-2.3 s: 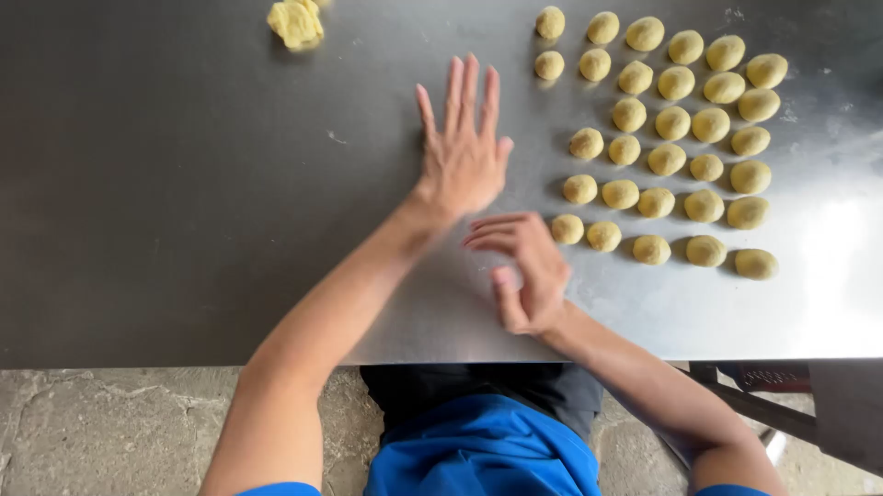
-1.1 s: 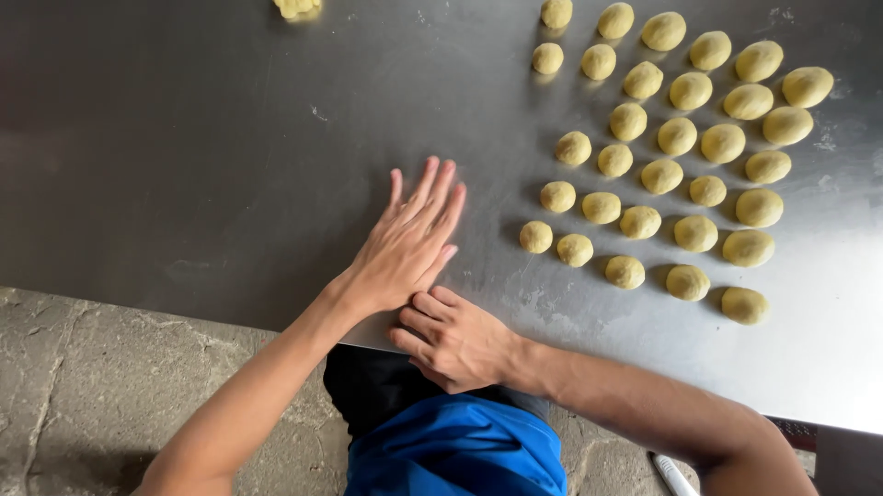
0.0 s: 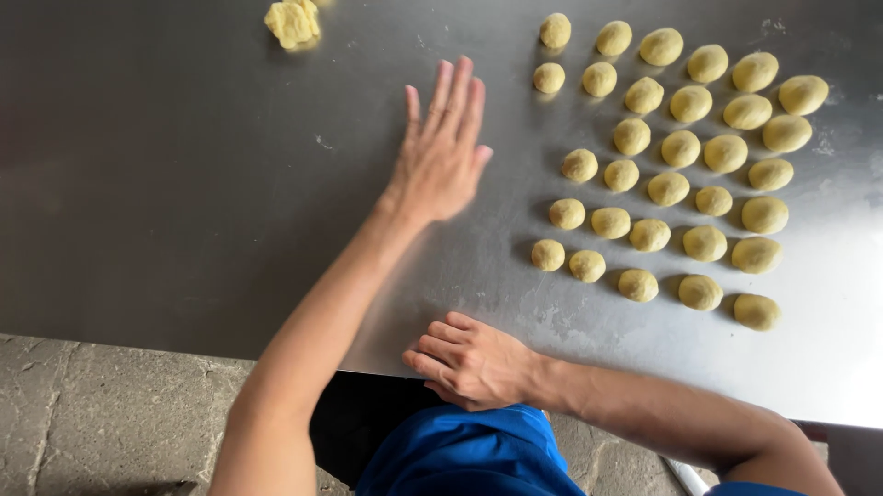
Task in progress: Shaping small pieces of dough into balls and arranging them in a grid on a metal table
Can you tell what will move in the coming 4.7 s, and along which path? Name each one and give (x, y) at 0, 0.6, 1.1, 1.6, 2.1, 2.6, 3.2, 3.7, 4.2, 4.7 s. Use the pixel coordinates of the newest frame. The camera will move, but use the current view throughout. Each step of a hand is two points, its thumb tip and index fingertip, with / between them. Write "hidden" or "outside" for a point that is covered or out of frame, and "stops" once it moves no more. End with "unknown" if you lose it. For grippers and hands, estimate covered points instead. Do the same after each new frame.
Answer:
left hand: (494, 149)/(479, 78) (479, 208)/(479, 149) (420, 219)/(423, 160) (481, 140)/(486, 84) (500, 151)/(498, 91) (439, 232)/(439, 171) (437, 152)/(424, 84) (481, 223)/(494, 170) (440, 165)/(437, 112) (524, 165)/(511, 102)
right hand: (421, 379)/(410, 359) (438, 295)/(443, 279) (435, 298)/(440, 262) (431, 302)/(443, 282) (432, 302)/(456, 290) (431, 295)/(450, 275) (439, 289)/(463, 273) (462, 293)/(477, 292) (462, 289)/(480, 297) (455, 297)/(472, 306)

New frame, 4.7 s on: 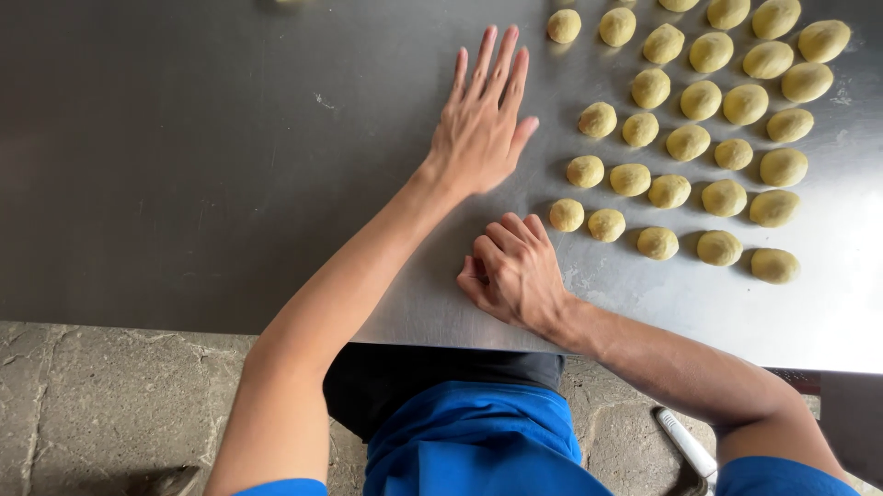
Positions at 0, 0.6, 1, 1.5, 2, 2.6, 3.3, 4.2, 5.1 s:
left hand: (538, 118)/(526, 48) (485, 183)/(483, 120) (476, 80)/(455, 15) (520, 174)/(515, 107) (448, 133)/(448, 72) (495, 83)/(489, 23) (571, 109)/(556, 11) (559, 99)/outside (545, 97)/(531, 13)
right hand: (473, 257)/(492, 266) (463, 260)/(488, 272) (461, 261)/(487, 272) (460, 268)/(485, 281) (463, 269)/(490, 282) (459, 272)/(479, 285) (454, 273)/(481, 284) (457, 278)/(480, 285) (458, 285)/(481, 287)

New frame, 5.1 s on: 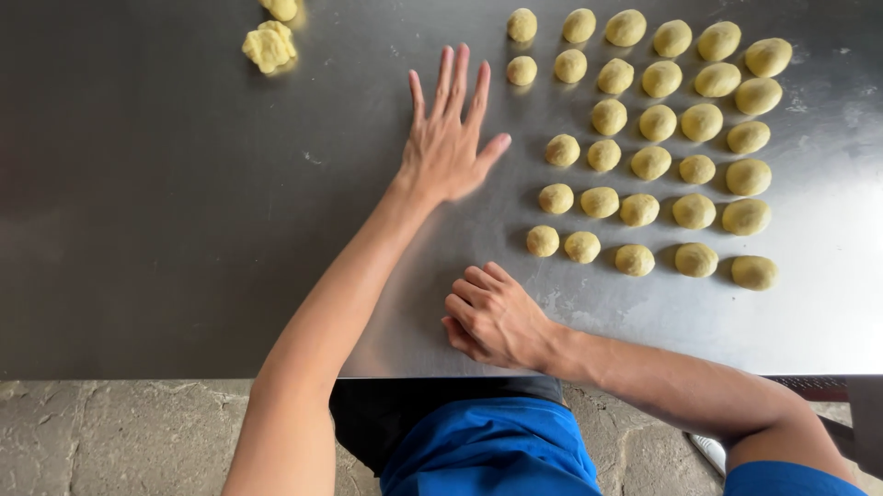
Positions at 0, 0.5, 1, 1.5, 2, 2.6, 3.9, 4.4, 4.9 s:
small yellow dough ball: hidden (422, 217) (427, 211) (432, 203) (408, 203) hidden (406, 186) (408, 191) (410, 196)
left hand: (510, 136)/(488, 66) (463, 270)/(420, 165) (529, 131)/(490, 43) (473, 261)/(433, 151) (444, 218)/(393, 153) (480, 240)/(465, 175) (495, 221)/(475, 142) (463, 133)/(440, 63) (406, 180)/(371, 122)
right hand: (443, 318)/(466, 318) (446, 322)/(463, 317) (438, 320)/(462, 320) (436, 323)/(461, 321) (444, 329)/(460, 325) (439, 336)/(458, 332) stops

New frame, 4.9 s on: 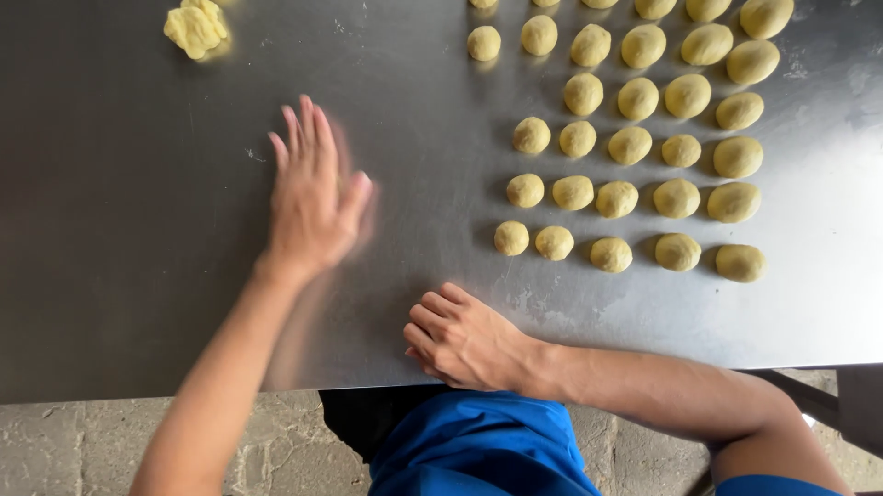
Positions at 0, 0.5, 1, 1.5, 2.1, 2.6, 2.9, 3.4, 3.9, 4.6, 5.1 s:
left hand: (363, 175)/(318, 111) (467, 233)/(426, 155) (458, 110)/(385, 30) (388, 201)/(329, 137) (469, 130)/(445, 43) (461, 252)/(463, 179) (453, 107)/(431, 26) (419, 263)/(404, 182) (365, 132)/(336, 66) (404, 98)/(370, 23) (445, 191)/(425, 120)

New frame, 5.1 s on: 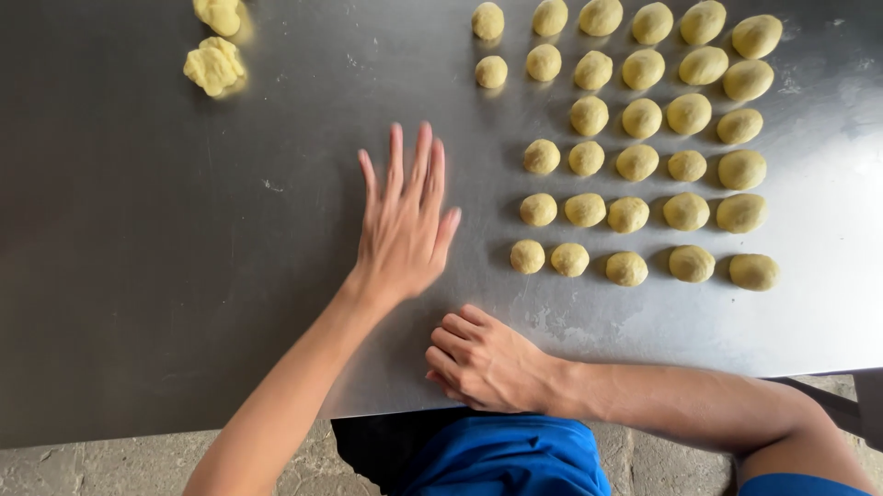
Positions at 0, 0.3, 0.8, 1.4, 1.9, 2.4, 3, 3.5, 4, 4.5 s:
left hand: (461, 211)/(441, 144) (391, 113)/(376, 51) (455, 274)/(429, 189) (380, 171)/(372, 116) (523, 158)/(493, 67) (432, 223)/(376, 132) (476, 83)/(429, 16) (446, 250)/(400, 172) (456, 117)/(424, 57) (452, 268)/(432, 194)
right hand: (425, 368)/(450, 363) (426, 369)/(453, 362) (431, 374)/(450, 365) (432, 370)/(454, 363) (427, 372)/(452, 366) (433, 368)/(454, 363) (443, 417)/(448, 389) (434, 417)/(454, 397) (439, 415)/(462, 395) (443, 413)/(456, 395)

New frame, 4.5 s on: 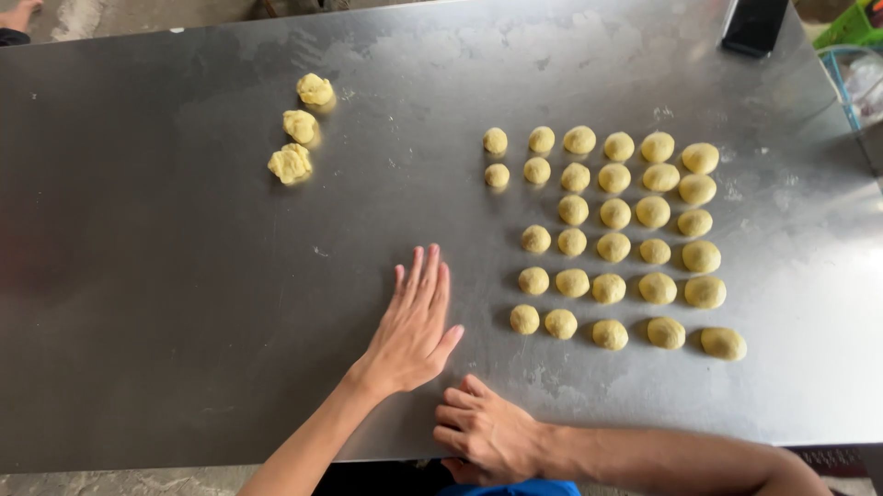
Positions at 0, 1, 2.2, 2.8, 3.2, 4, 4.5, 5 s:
small yellow dough ball: hidden hidden (379, 289) hidden hidden (410, 295) hidden hidden
left hand: (460, 327)/(446, 265) (491, 274)/(464, 212) (374, 286)/(364, 243) (393, 215)/(368, 172) (456, 321)/(429, 258) (477, 337)/(457, 269) (402, 244)/(384, 202) (458, 228)/(452, 193)

